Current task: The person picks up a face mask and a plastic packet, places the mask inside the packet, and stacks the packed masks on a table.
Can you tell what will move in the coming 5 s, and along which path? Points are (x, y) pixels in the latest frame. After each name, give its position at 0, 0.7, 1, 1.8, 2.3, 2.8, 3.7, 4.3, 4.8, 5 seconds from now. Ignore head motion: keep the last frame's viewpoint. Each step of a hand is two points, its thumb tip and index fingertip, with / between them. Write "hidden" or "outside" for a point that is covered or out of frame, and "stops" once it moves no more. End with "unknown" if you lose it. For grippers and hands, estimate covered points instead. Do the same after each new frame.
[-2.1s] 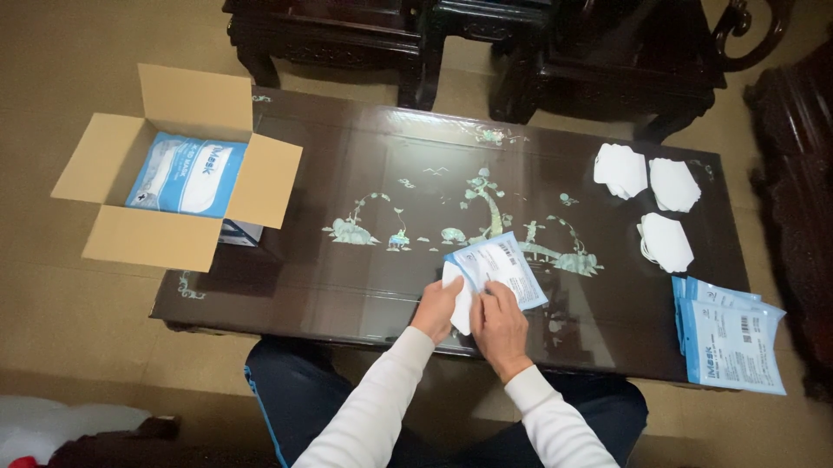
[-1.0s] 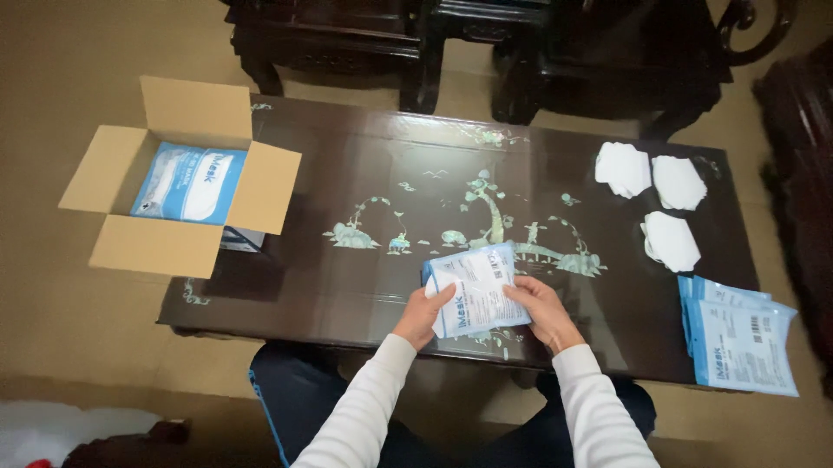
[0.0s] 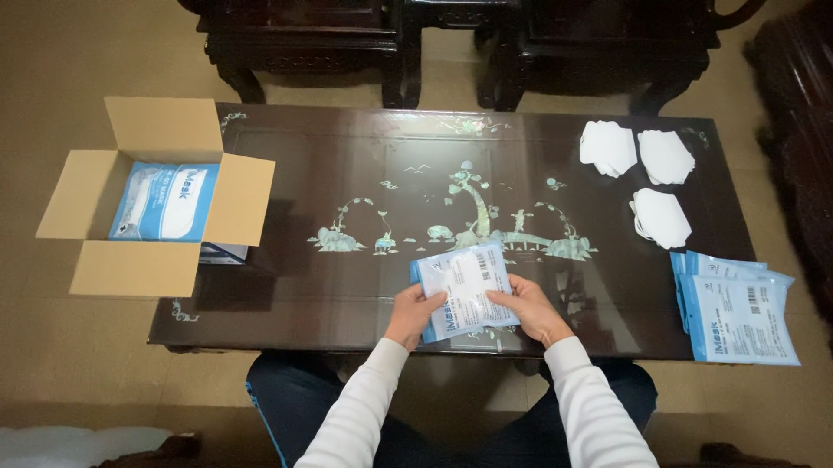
blue plastic mask packet: (463, 291) (465, 292) (462, 293) (448, 275) (459, 276) (443, 269) (458, 279) (457, 270) (456, 270) (464, 282)
left hand: (450, 294)/(445, 290) (448, 289)/(430, 269) (452, 307)/(422, 250) (452, 282)/(436, 276) (456, 283)/(421, 256) (438, 273)/(438, 266) (443, 286)/(434, 280) (460, 285)/(457, 260) (450, 281)/(405, 246) (444, 284)/(408, 256)
right hand: (480, 295)/(482, 283) (472, 294)/(480, 279) (478, 297)/(473, 293) (462, 280)/(465, 279) (459, 282)/(469, 276) (474, 276)/(510, 256) (466, 279)/(473, 271) (459, 283)/(467, 259) (460, 281)/(489, 250) (491, 278)/(532, 264)

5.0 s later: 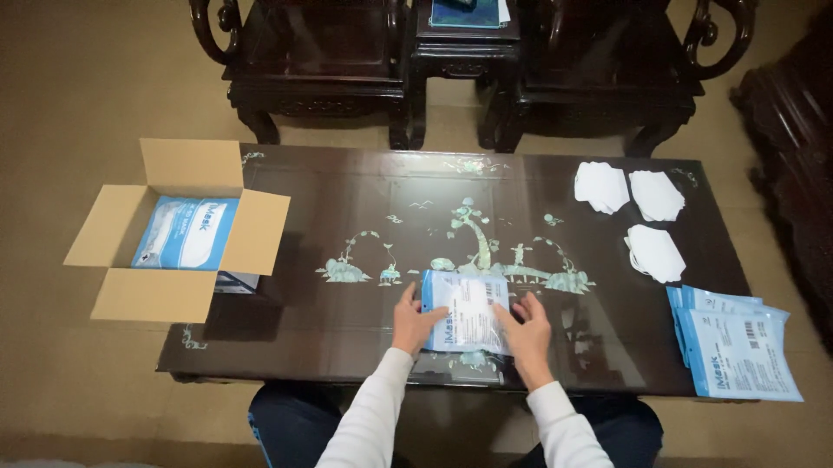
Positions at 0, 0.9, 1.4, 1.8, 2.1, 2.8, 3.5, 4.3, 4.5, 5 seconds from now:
blue plastic mask packet: (466, 312) (464, 311) (465, 314) (465, 305) (461, 307) (157, 197) (197, 230) (194, 227) stops
left hand: (447, 314)/(412, 287) (461, 326)/(448, 311) (462, 327)/(451, 316) (438, 299)/(432, 295) (448, 316)/(443, 302) (148, 257)/(141, 213) (217, 240)/(191, 215) (226, 220)/(195, 204) stops
right hand: (492, 308)/(531, 296) (463, 337)/(473, 321) (463, 318)/(470, 306) (471, 303)/(475, 300) (478, 310)/(479, 302) (481, 312)/(503, 297) (480, 311)/(503, 296) stops

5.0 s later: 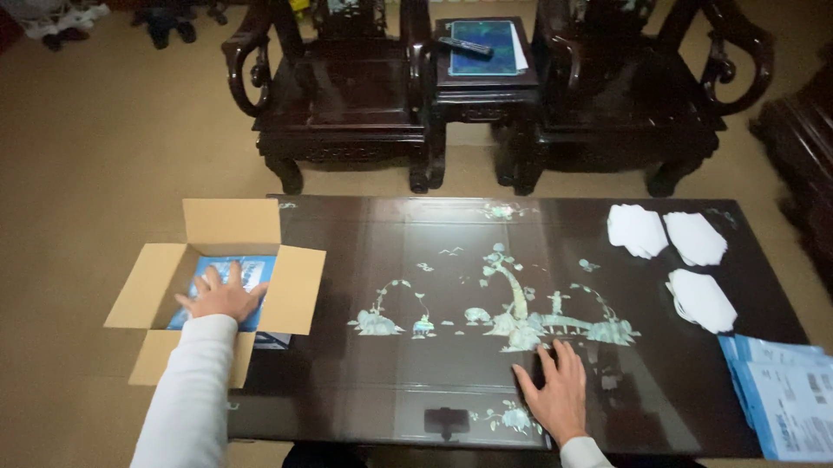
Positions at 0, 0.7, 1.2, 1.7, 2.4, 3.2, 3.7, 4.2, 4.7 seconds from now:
stack of white face masks: (636, 230) (636, 230) (636, 230) (632, 228) (606, 228) (371, 337) (344, 336) (334, 348) (334, 348)
blue plastic mask packet: (793, 409) (793, 409) (793, 409) (793, 409) (793, 409) (793, 409) (793, 409) (793, 409) (819, 409)
left hand: (268, 280)/(235, 263) (430, 353)/(416, 324) (439, 361)/(421, 338) (438, 362)/(420, 341) (443, 358)/(423, 334) (372, 333)/(361, 324) (357, 333)/(332, 313) (434, 393)/(427, 375) (435, 385)/(423, 372)
right hand: (517, 371)/(539, 348) (519, 369)/(539, 347) (649, 267)/(670, 273) (626, 232)/(662, 237) (599, 239)/(618, 233) (513, 364)/(526, 337) (514, 372)/(525, 347) (604, 370)/(611, 359) (815, 444)/(810, 448)

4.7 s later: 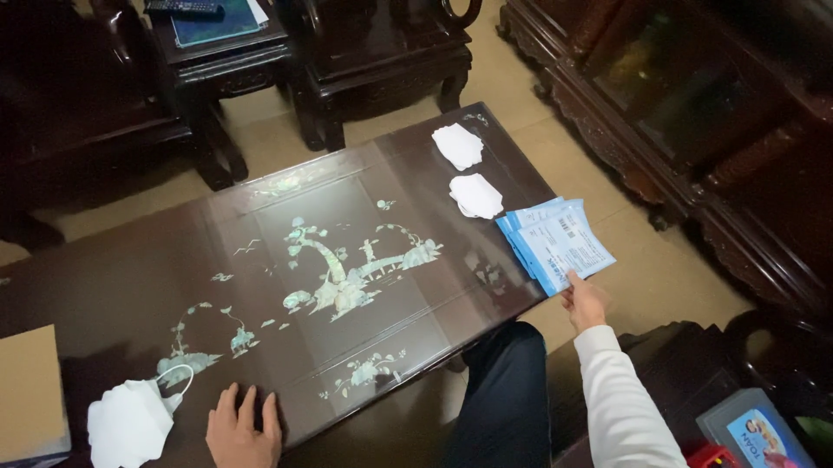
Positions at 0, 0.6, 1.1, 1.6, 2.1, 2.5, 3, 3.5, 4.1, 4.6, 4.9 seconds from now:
blue plastic mask packet: (566, 246) (478, 251) (327, 325) (329, 329) (345, 336) (343, 342) (333, 344) (355, 321) stops
white folded face mask: hidden hidden hidden hidden hidden hidden hidden hidden (130, 415) (286, 360) (301, 336)
left hand: (270, 395)/(251, 391) (316, 383)/(306, 368) (324, 347)/(314, 345) (317, 349)/(321, 367) (321, 353)/(305, 346) (317, 356)/(324, 366) (326, 349)/(325, 333) (290, 351)/(281, 341) (159, 419)/(108, 430) (287, 354)/(276, 348) (308, 349)/(298, 345)
right hand: (569, 272)/(568, 275) (489, 284)/(493, 286) (348, 345)/(378, 322) (321, 370)/(323, 349) (332, 369)/(331, 363) (327, 370)/(324, 365) (365, 315)/(376, 298) (402, 296)/(410, 279) (380, 332)/(379, 305) (294, 352)/(290, 335) (316, 337)/(318, 337)

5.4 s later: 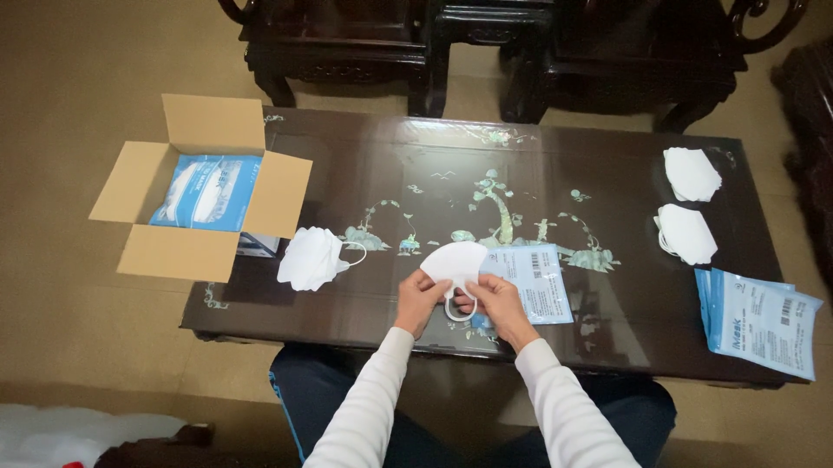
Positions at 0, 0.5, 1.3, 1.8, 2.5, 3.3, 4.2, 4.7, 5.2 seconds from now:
blue plastic mask packet: (523, 285) (523, 285) (523, 285) (523, 292) (521, 291) (488, 295) (493, 286) (507, 286) (490, 276)
white folded face mask: (454, 264) (457, 301) (438, 295) (468, 287) (470, 296) (469, 280) hidden hidden hidden
left hand: (455, 280)/(444, 273) (445, 291)/(449, 287) (443, 281)/(439, 277) (481, 277)/(472, 275) (485, 275)/(480, 285) (496, 280)/(485, 286) (491, 281)/(481, 278) (476, 298)/(443, 248) (489, 283)/(475, 270)
right hand: (465, 284)/(465, 281) (487, 274)/(472, 278) (478, 286)/(495, 277) (483, 298)/(490, 288) (485, 298)/(486, 298) (472, 310)/(471, 302) (511, 301)/(519, 287) (516, 303)/(517, 286) (506, 287)/(510, 284)

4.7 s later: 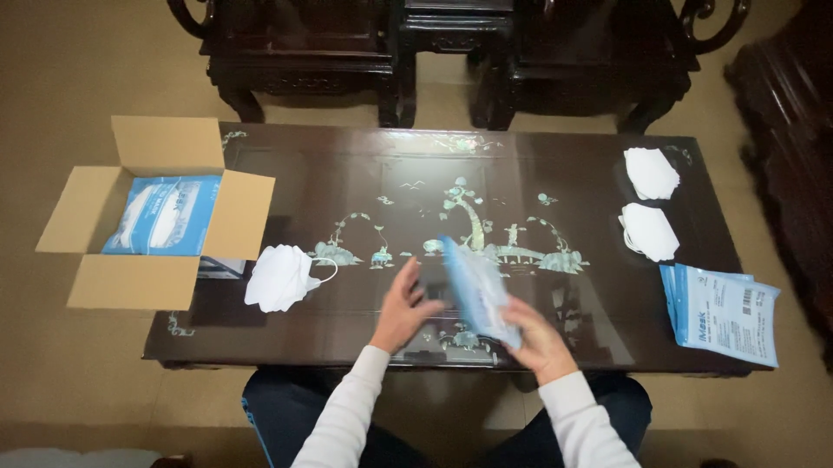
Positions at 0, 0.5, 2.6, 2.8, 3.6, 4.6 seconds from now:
blue plastic mask packet: (478, 292) (460, 283) (474, 280) stops
white folded face mask: hidden hidden hidden hidden (288, 269) (443, 317)
left hand: (448, 306)/(414, 258) (459, 291)/(445, 278) unknown
right hand: (488, 309)/(489, 291) (477, 293)/(481, 290) (487, 298)/(490, 277) (487, 299)/(493, 272) (487, 302)/(498, 278) (462, 313)/(463, 293)

